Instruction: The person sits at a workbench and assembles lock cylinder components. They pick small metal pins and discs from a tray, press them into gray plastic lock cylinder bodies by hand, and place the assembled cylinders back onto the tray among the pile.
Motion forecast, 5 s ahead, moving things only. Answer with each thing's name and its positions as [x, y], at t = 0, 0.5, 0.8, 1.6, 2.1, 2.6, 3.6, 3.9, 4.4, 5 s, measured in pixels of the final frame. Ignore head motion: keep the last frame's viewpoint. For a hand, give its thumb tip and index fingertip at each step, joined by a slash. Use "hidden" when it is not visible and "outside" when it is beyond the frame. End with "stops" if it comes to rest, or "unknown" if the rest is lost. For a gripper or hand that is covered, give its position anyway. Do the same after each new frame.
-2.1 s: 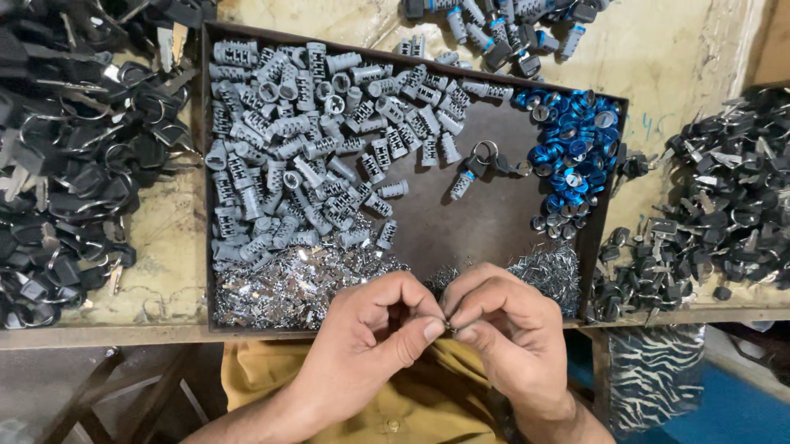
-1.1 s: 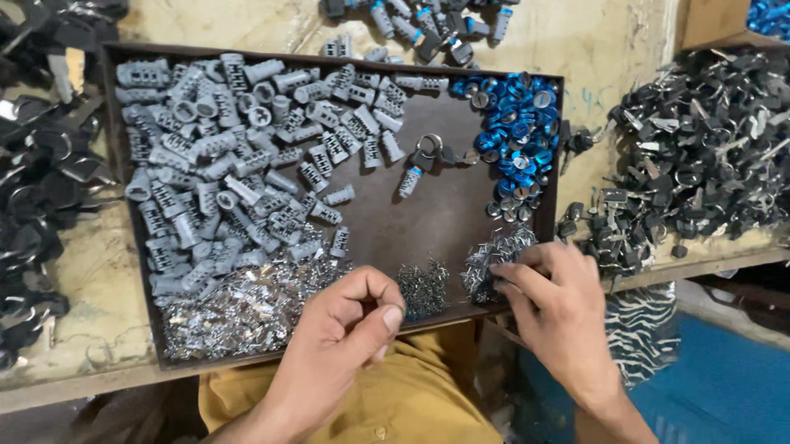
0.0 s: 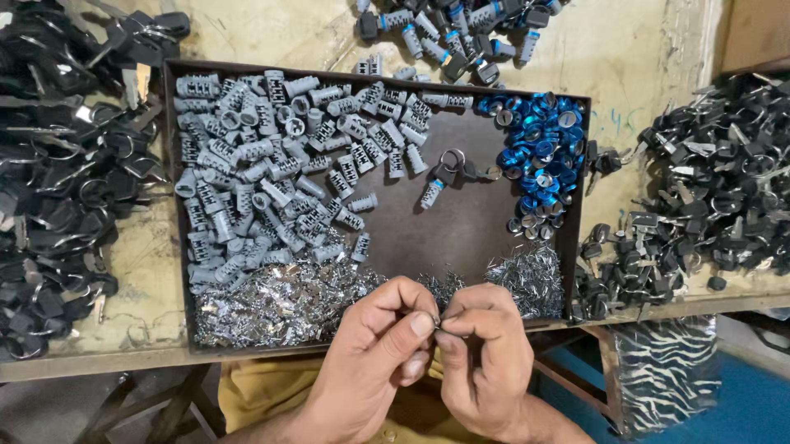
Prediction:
gray plastic cylinder body: hidden hidden hidden hidden hidden hidden [394, 266] [429, 293] [430, 309] [431, 316]
small metal lock disc: [437, 324] [446, 323] [465, 320] [496, 316] [524, 318] hidden hidden hidden [417, 307] [427, 312]
left hand: [425, 315]/[428, 324] [438, 319]/[435, 322] [457, 320]/[453, 324] [491, 321]/[484, 321] [522, 317]/[515, 322] [517, 308]/[508, 314] [377, 287]/[374, 295] [404, 300]/[397, 306] [410, 308]/[401, 311] [424, 316]/[406, 319]
right hand: [441, 322]/[456, 316] [450, 329]/[462, 324] [470, 326]/[480, 321] [497, 328]/[509, 323] [520, 326]/[536, 318] [529, 315]/[553, 295] [409, 280]/[409, 256] [439, 297]/[430, 276] [434, 312]/[442, 296] [443, 311]/[450, 302]

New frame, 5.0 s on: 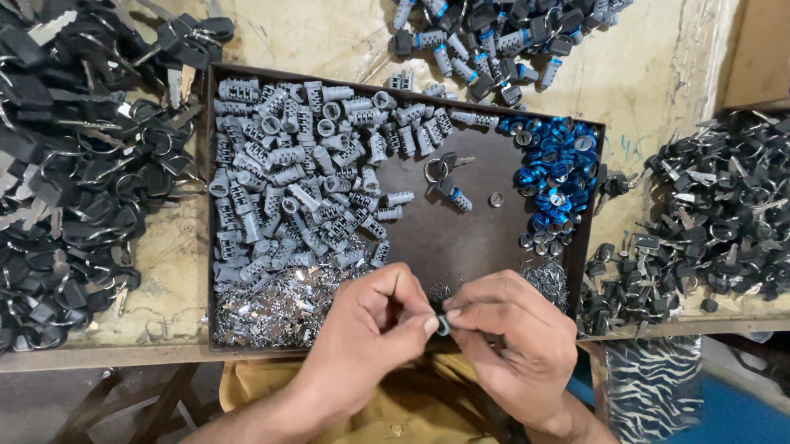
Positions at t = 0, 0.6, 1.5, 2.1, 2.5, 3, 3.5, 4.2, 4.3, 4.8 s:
pair of black keys on a ring: [441, 170] [441, 170] [441, 170] [450, 177] [453, 313] [449, 340] [444, 330] [500, 164] [491, 162] hidden
gray plastic cylinder body: [442, 324] [438, 325] [432, 326] [386, 295] [389, 294] [399, 310] [409, 327] [469, 143] [463, 154] hidden
blue metal cap: [496, 199] [496, 199] [442, 328] [396, 294] [402, 296] [414, 314] [428, 332] hidden hidden hidden
left hand: [434, 325]/[417, 327] [401, 309]/[399, 306] [436, 336]/[425, 317] [390, 294]/[397, 283] [402, 305]/[406, 287] [403, 348]/[430, 329] [413, 345]/[412, 294] [340, 312]/[340, 302] [346, 313]/[343, 303] [354, 318]/[349, 311]
right hand: [454, 320]/[463, 313] [495, 237]/[501, 210] [449, 354]/[446, 319] [452, 171]/[454, 154] [459, 324]/[461, 300] [451, 351]/[454, 322] [443, 340]/[449, 323] [482, 183]/[494, 147] [474, 181]/[479, 151] [766, 30]/outside

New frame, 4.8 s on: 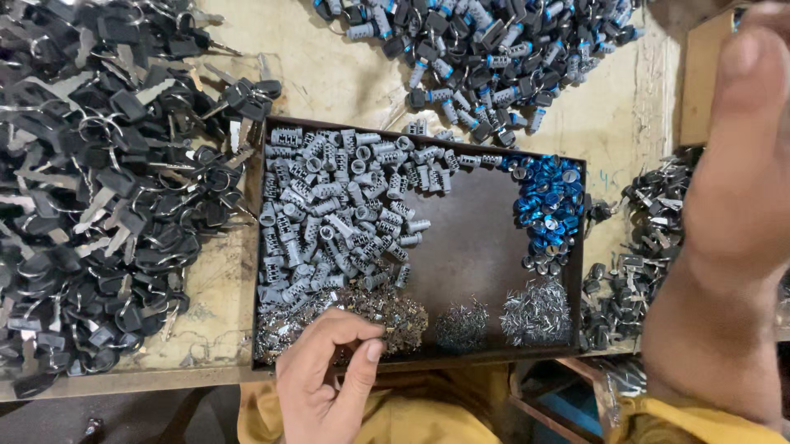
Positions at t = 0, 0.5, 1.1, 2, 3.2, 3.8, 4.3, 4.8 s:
small metal lock disc: hidden hidden [419, 388] [381, 359] [412, 364] [458, 360] [465, 361] [446, 350]
left hand: [376, 340]/[371, 334] [365, 343]/[365, 333] [409, 402]/[408, 392] [372, 358]/[374, 356] [405, 368]/[401, 368] [449, 360]/[442, 364] [455, 362]/[449, 367] [442, 355]/[439, 356]
right hand: [699, 89]/[717, 44] [406, 321]/[403, 310] [418, 399]/[430, 389] [475, 308]/[474, 293] [481, 295]/[484, 280] [469, 363]/[471, 356] [474, 363]/[475, 356] [533, 324]/[535, 296]

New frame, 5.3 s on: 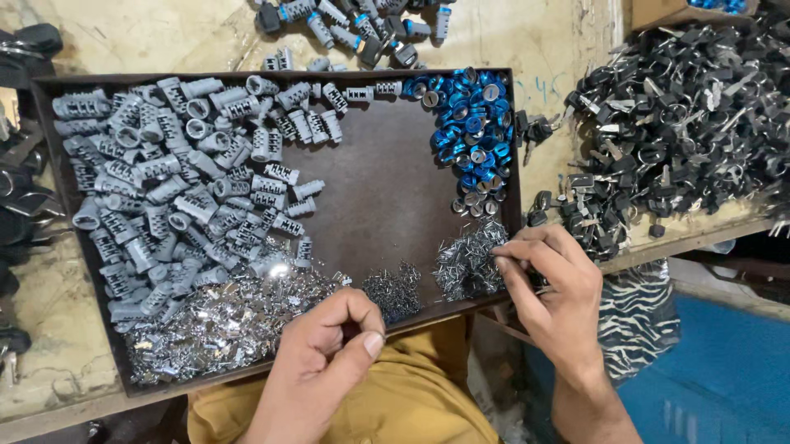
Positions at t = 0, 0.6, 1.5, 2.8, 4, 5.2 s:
left hand: [376, 342]/[372, 343] [389, 317]/[391, 320] [378, 306]/[372, 315] [379, 323]/[370, 329] [367, 323]/[361, 314] [389, 330]/[372, 325]
right hand: [505, 262]/[505, 250] [406, 325]/[421, 317] [403, 281]/[414, 258] [400, 317]/[402, 298] [395, 307]/[405, 274] [405, 336]/[393, 311]

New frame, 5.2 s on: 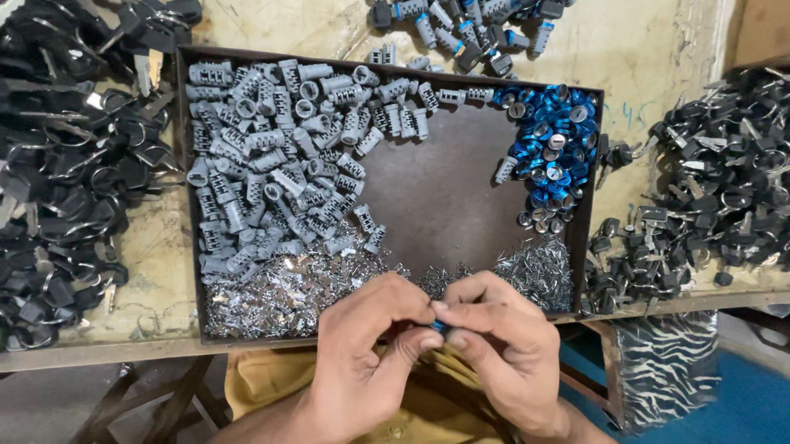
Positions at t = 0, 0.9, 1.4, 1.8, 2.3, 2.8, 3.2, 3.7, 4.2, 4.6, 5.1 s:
gray plastic cylinder body: [431, 326] [408, 314] [404, 300] [393, 303] [394, 307] [396, 311] [392, 331] [419, 342] [410, 353] [422, 190] [427, 170]
blue metal cap: [439, 326] [416, 317] [414, 302] [403, 306] [406, 309] [409, 312] [401, 334] [427, 347] [418, 354] [437, 196] [439, 160]
pair of black keys on a ring: hidden [684, 257] [464, 306] [462, 311] [443, 322] [429, 309] [470, 311] [490, 318] [448, 350] [454, 258] [463, 137]
left hand: [437, 329]/[423, 321] [403, 325]/[410, 308] [407, 308]/[411, 291] [403, 302]/[406, 287] [402, 328]/[422, 306] [404, 316]/[406, 289] [393, 311]/[406, 323] [409, 336]/[429, 339] [410, 362]/[407, 339] [370, 311]/[343, 269] [337, 320]/[331, 305]
right hand: [449, 338]/[441, 312] [651, 222]/[670, 226] [469, 319]/[469, 285] [451, 325]/[465, 325] [433, 341]/[432, 331] [427, 314]/[401, 268] [406, 340]/[403, 307] [398, 380]/[434, 324] [439, 354]/[424, 319] [437, 220]/[425, 178] [398, 255]/[395, 245]

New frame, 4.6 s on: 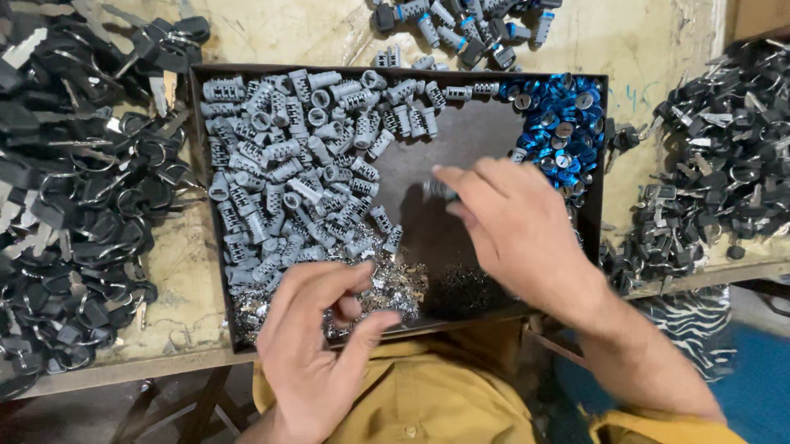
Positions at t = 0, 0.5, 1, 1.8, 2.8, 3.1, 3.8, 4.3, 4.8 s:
gray plastic cylinder body: [434, 187] [438, 167] stops
blue metal cap: [449, 192] [450, 156] stops
pair of black keys on a ring: [471, 251] [471, 132] stops
small metal lock disc: hidden hidden [454, 356] [421, 330] [457, 321] [438, 314] [435, 329] [467, 316] [466, 316]
left hand: [392, 310]/[363, 271] [361, 321]/[353, 307] [447, 361]/[444, 358] [416, 332]/[405, 332] [449, 324]/[444, 326] [432, 316]/[429, 315] [427, 331]/[422, 333] [452, 310]/[453, 319] [451, 313]/[454, 318]
right hand: [450, 215]/[436, 175] [413, 253]/[410, 243] [446, 357]/[466, 344] [480, 244]/[481, 237] [474, 319]/[475, 301] [554, 283]/[552, 260] [563, 263]/[567, 256] [468, 318]/[483, 310] [470, 319]/[487, 309]

